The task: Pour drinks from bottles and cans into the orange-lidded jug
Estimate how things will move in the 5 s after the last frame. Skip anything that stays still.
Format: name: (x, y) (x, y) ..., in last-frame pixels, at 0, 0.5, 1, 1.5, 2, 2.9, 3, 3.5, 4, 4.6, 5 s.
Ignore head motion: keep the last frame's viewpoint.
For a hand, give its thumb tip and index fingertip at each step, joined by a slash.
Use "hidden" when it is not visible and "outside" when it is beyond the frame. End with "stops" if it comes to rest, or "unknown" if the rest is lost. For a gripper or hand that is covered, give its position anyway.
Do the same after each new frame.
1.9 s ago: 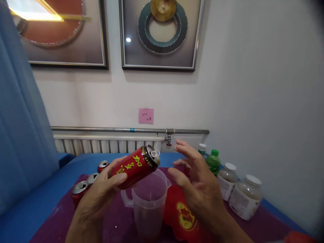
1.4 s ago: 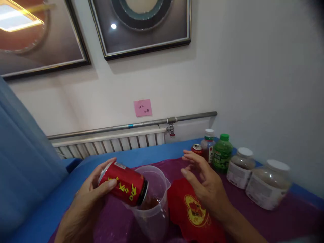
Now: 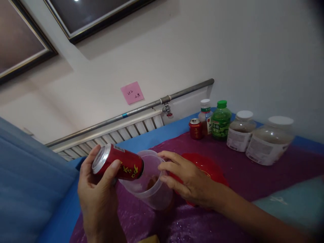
red can with black rim and yellow lettering: (118, 163) (119, 162) (118, 163) (115, 163) (116, 163) (118, 163) (120, 164) (123, 162) (124, 161) (113, 179) (71, 192)
left hand: (117, 156)/(97, 146) (118, 157)/(96, 146) (116, 158)/(93, 147) (114, 159)/(88, 149) (116, 158)/(89, 149) (112, 158)/(98, 147) (112, 157)/(101, 147) (115, 153)/(106, 147) (117, 154)/(107, 147) (121, 187)/(108, 173) (88, 193)/(76, 183)

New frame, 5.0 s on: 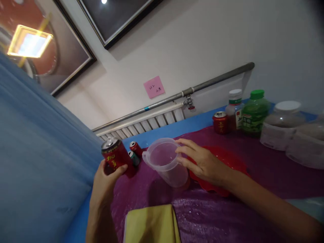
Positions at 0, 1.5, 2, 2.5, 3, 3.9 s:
red can with black rim and yellow lettering: (116, 157) hidden hidden hidden (114, 178) (114, 178)
all-red can with yellow lettering: (221, 122) (221, 122) (217, 121) (206, 120) (122, 139) (144, 143)
right hand: (180, 156)/(175, 154) (219, 131)/(219, 121) (219, 123)/(219, 120) (212, 120)/(216, 117) (138, 127)/(153, 118) (184, 146)/(182, 139)

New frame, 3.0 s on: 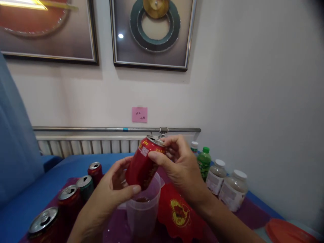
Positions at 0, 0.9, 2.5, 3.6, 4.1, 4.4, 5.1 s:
all-red can with yellow lettering: (145, 163) (138, 169) (142, 167) (136, 165) (138, 167) (139, 166) (143, 169)
left hand: (140, 184)/(134, 159) (128, 165)/(116, 154) (132, 165)/(123, 152) (127, 163)/(122, 153) (129, 162)/(121, 153) (128, 161)/(119, 153) (131, 161)/(122, 155)
right hand: (151, 152)/(163, 148) (165, 180)/(163, 172) (159, 196)/(156, 186) stops

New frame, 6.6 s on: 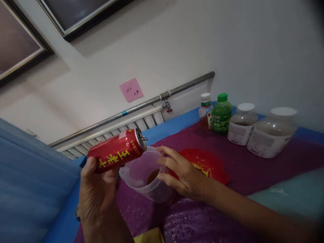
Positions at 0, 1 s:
all-red can with yellow lettering: (116, 151) outside
left hand: (94, 152)/(97, 145) outside

